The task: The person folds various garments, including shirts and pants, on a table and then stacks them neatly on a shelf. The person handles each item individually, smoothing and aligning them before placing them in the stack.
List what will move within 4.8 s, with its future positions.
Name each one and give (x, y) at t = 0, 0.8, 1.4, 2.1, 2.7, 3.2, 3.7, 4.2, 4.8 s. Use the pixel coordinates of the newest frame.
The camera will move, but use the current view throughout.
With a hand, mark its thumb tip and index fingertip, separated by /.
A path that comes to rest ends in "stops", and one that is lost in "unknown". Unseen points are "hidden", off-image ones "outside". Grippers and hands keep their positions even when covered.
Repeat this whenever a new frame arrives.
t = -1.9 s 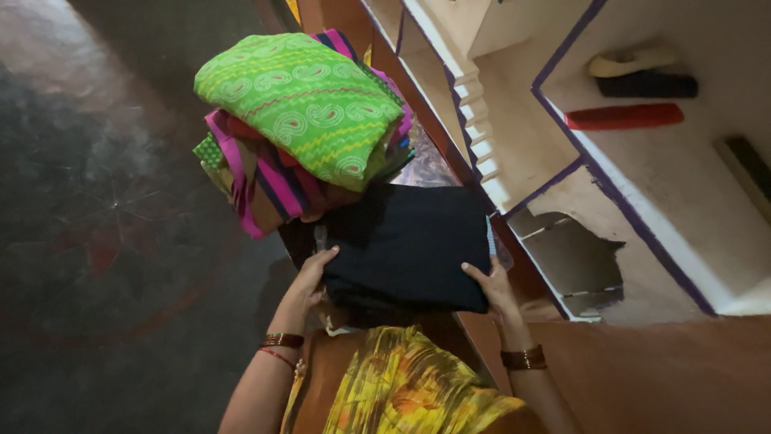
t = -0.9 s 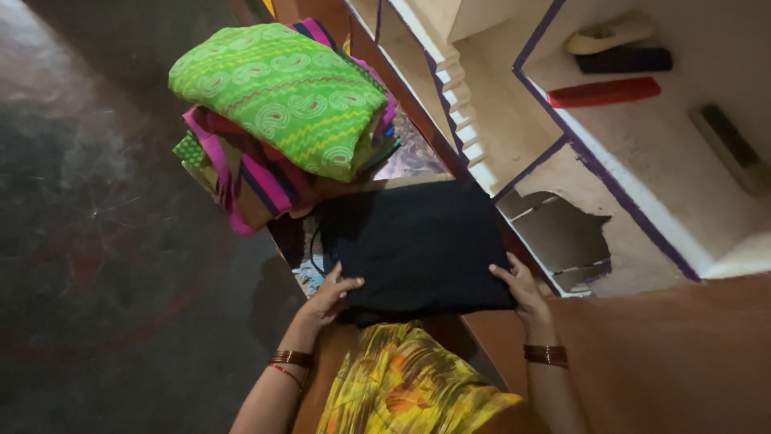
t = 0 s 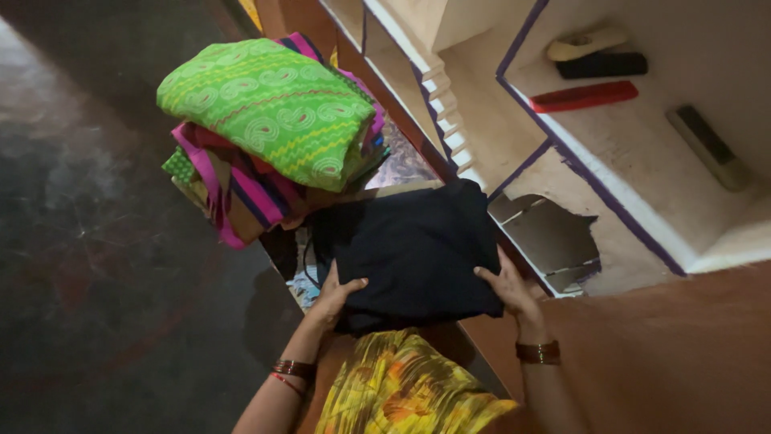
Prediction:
black drawstring pants: (407, 257) (422, 282) outside hidden hidden hidden hidden hidden hidden
left hand: (364, 281)/(351, 251) (344, 292)/(376, 258) (367, 393)/(402, 382) outside unknown
right hand: (474, 269)/(479, 240) (426, 326)/(453, 313) outside unknown

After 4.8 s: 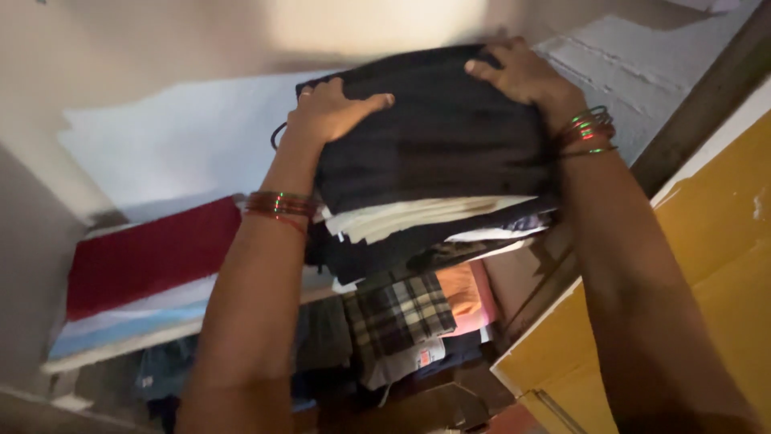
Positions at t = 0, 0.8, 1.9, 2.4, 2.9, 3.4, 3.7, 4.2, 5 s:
black drawstring pants: (428, 130) (444, 131) (448, 147) (453, 147) (426, 168) hidden hidden hidden hidden
left hand: (392, 104)/(336, 81) (308, 152)/(286, 123) (353, 227)/(319, 175) (349, 249)/(315, 193) outside outside outside outside outside
right hand: (472, 68)/(486, 52) (444, 148)/(443, 108) (547, 203)/(555, 153) (540, 201)/(549, 159) (470, 305)/(523, 291) outside outside outside outside

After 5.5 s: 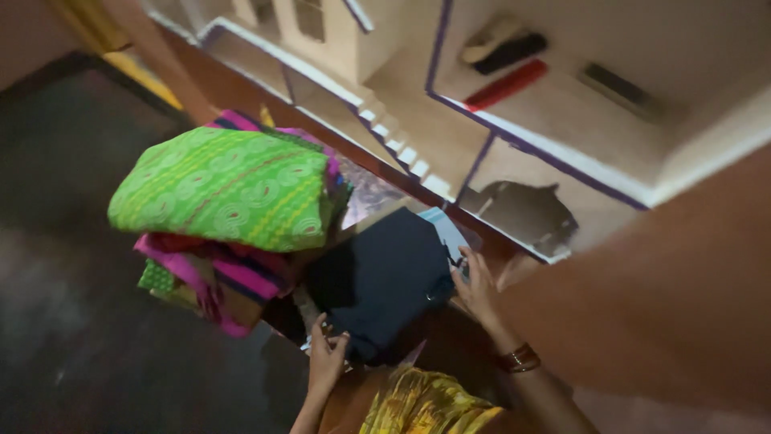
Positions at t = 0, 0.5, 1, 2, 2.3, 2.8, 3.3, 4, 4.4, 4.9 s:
dark garment with white logo: (379, 283) (404, 291) (407, 296) (593, 142) (345, 205) (317, 194) stops
blue and white striped towel: (446, 233) (446, 233) (446, 233) (446, 233) (446, 233) (446, 233) (446, 233) (441, 280) (433, 300) (442, 309)
left hand: (344, 336)/(324, 321) (362, 356)/(349, 340) (369, 355)/(361, 342) (341, 372)/(338, 355) (334, 372)/(330, 356) (339, 368)/(337, 352) (356, 357)/(352, 341) (373, 324)/(372, 337) (375, 338)/(373, 337) (393, 335)/(379, 318)
right hand: (453, 268)/(460, 249) (436, 263)/(464, 235) (440, 279)/(440, 264) (504, 182)/(511, 158) (366, 271)/(328, 258) (388, 307)/(379, 299) (518, 251)/(524, 237) (507, 249)/(514, 237) (512, 306)/(496, 280) (529, 324)/(512, 309)

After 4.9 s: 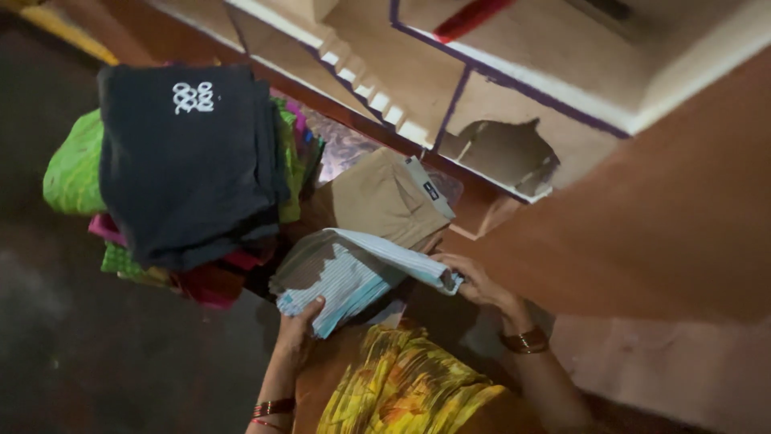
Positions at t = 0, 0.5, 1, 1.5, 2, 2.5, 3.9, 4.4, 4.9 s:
blue and white striped towel: (361, 271) (335, 264) (368, 323) outside hidden hidden hidden hidden hidden
left hand: (319, 301)/(309, 286) (303, 273)/(309, 266) (335, 284)/(351, 271) outside/(488, 418) unknown
right hand: (453, 279)/(436, 265) (430, 294)/(439, 276) (460, 396)/(484, 383) outside unknown

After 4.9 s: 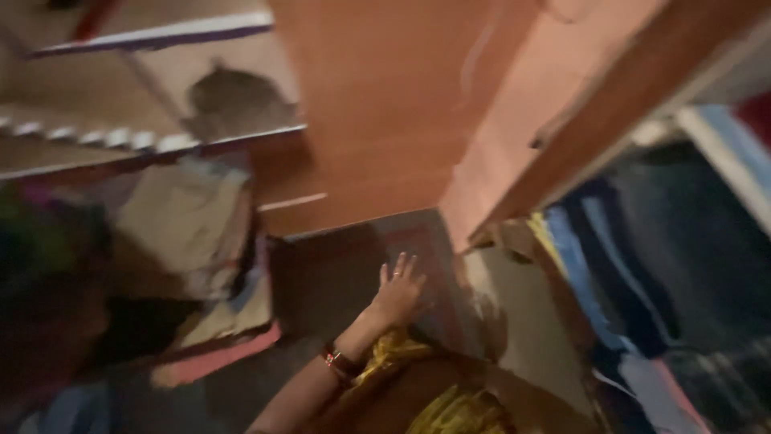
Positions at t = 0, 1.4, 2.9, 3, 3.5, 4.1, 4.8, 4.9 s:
khaki pants: (178, 235) (230, 238) (227, 271) (231, 289) (238, 308) (244, 316) (219, 265) (218, 244)
grey pants: (214, 170) (214, 170) (214, 170) (214, 170) (244, 240) (251, 247) (259, 130) (268, 117)
left hand: (425, 305)/(429, 272) (252, 293)/(248, 298) (218, 302)/(228, 305) (224, 322)/(234, 318) (245, 344)/(243, 336) (257, 342)/(250, 336) (238, 269)/(227, 259) (236, 253)/(225, 240)
right hand: (695, 315)/(700, 303) (298, 220)/(295, 216) (307, 207)/(303, 197) (297, 204)/(294, 191) (271, 224)/(262, 185) (274, 223)/(265, 215) (289, 130)/(274, 104) (302, 115)/(294, 91)

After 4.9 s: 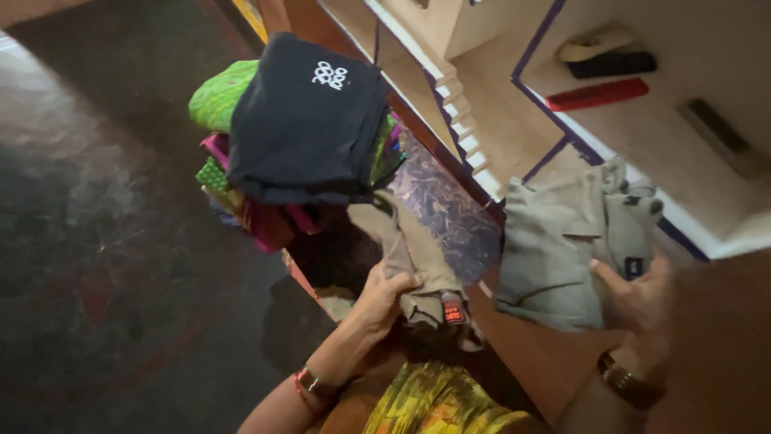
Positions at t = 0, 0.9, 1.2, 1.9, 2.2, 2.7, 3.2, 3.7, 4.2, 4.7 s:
khaki pants: (416, 268) (398, 218) stops
grey pants: (572, 247) (414, 241) (404, 246) (402, 238) (401, 238) (395, 243) (406, 253) (407, 254) (362, 271) outside
left hand: (414, 280)/(420, 258) (330, 285)/(355, 283) (330, 292)/(359, 288) (356, 287)/(378, 285) (353, 286)/(376, 288) (350, 288)/(364, 285) (348, 298)/(358, 295) (350, 285)/(358, 285) (353, 267)/(367, 268) (425, 372)/(442, 379)
right hand: (592, 263)/(613, 239) (373, 322)/(371, 303) (390, 311)/(390, 300) (393, 310)/(383, 286) (405, 301)/(392, 281) (398, 304)/(397, 292) (454, 270)/(468, 257) (451, 278)/(452, 265) (455, 360)/(478, 328) outside

